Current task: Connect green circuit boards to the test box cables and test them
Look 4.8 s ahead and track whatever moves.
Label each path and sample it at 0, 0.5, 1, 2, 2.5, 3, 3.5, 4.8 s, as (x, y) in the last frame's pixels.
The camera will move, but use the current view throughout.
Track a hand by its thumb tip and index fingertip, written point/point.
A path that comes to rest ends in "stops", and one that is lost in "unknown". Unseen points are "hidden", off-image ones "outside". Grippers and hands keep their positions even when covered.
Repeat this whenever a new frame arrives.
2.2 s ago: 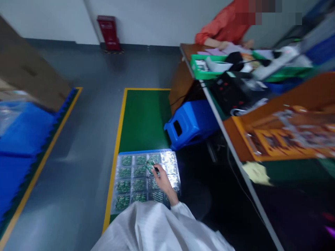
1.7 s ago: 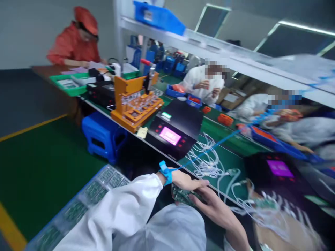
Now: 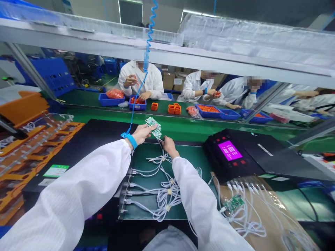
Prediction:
small bunch of green circuit boards: (154, 127) (155, 127) (160, 130) (161, 131) (160, 132) (161, 133) (160, 134) (158, 135)
white test cable: (161, 155) (162, 156) (164, 156) (164, 157) (164, 157) (164, 157) (164, 157) (156, 161)
left hand: (161, 126)/(154, 127) (160, 126)/(157, 127) (167, 133)/(162, 131) (167, 132)/(161, 123) (164, 131)/(160, 123) (165, 132)/(163, 123) (164, 133)/(163, 124) (159, 129)/(158, 128)
right hand: (160, 142)/(161, 139) (164, 141)/(163, 140) (165, 139)/(165, 140) (167, 139)/(166, 139) (168, 139)/(167, 139) (168, 140)/(166, 140) (166, 139)/(165, 140) (162, 149)/(158, 147)

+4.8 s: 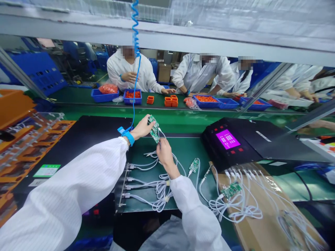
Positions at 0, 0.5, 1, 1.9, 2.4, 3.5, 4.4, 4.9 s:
small bunch of green circuit boards: (154, 128) (151, 128) (151, 134) (150, 138) (149, 138) (151, 139) (152, 137) (150, 132)
white test cable: (154, 155) (153, 155) (157, 154) (155, 153) (154, 153) (154, 153) (159, 150) (160, 151)
left hand: (154, 121)/(153, 121) (154, 119)/(152, 121) (160, 126)/(156, 126) (159, 131)/(155, 134) (158, 133)/(155, 134) (160, 134)/(157, 134) (161, 132)/(157, 133) (148, 131)/(146, 130)
right hand: (159, 143)/(155, 141) (156, 140)/(153, 138) (171, 132)/(167, 127) (163, 134)/(161, 132) (162, 133)/(160, 132) (164, 133)/(161, 134) stops

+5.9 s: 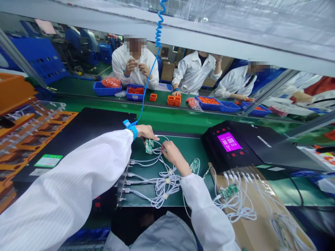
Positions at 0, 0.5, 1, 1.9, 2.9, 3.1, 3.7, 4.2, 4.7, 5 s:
small bunch of green circuit boards: (149, 145) (151, 146) (154, 145) (155, 146) (151, 135) (153, 143) (150, 136) stops
green circuit board: hidden hidden hidden hidden (167, 139) (168, 138) (167, 133) (167, 131) stops
left hand: (161, 144)/(153, 140) (163, 145)/(155, 141) (164, 146)/(156, 141) (163, 146)/(157, 139) (160, 129)/(160, 127) (161, 140)/(162, 140) (162, 130)/(158, 133) (162, 128)/(158, 132) stops
right hand: (162, 150)/(161, 149) (162, 146)/(160, 146) (162, 150)/(164, 146) (173, 138)/(173, 140) (172, 140)/(172, 138) (173, 138)/(174, 137) (178, 137)/(174, 137) stops

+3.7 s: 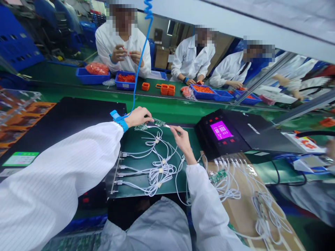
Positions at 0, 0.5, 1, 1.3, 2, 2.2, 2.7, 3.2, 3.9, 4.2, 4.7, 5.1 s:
green circuit board: (159, 123) (159, 121) (159, 120) (159, 120) (160, 120) (160, 120) (160, 123) (158, 123) (151, 125) stops
white test cable: (155, 140) (156, 140) (155, 140) (155, 141) (155, 141) (155, 140) (156, 141) (156, 140) (147, 149) (149, 145) stops
right hand: (171, 127)/(167, 127) (170, 127)/(168, 126) (170, 126)/(168, 128) (169, 126)/(167, 128) (172, 125)/(168, 127) (171, 125)/(168, 128) (170, 127)/(168, 130) (171, 126)/(168, 126) (146, 138)/(144, 138) (154, 132)/(152, 127) stops

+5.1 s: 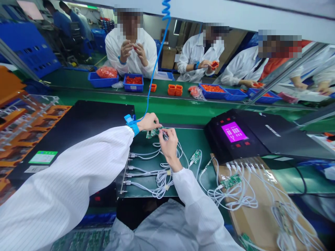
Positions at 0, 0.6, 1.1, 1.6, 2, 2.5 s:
small bunch of green circuit boards: (152, 133) (154, 132) (154, 133) (154, 132) (161, 132) hidden
green circuit board: (160, 128) (162, 126) (161, 126) (167, 124) (170, 124) (171, 125)
white test cable: (157, 146) (157, 146) (157, 147) (160, 143) stops
left hand: (160, 127)/(158, 128) (163, 125)/(160, 127) (163, 125)/(159, 128) (163, 122)/(164, 121) (168, 127)/(165, 130) (169, 128)/(165, 133)
right hand: (161, 131)/(160, 131) (163, 129)/(161, 129) (161, 129)/(160, 129) (171, 126)/(169, 126) stops

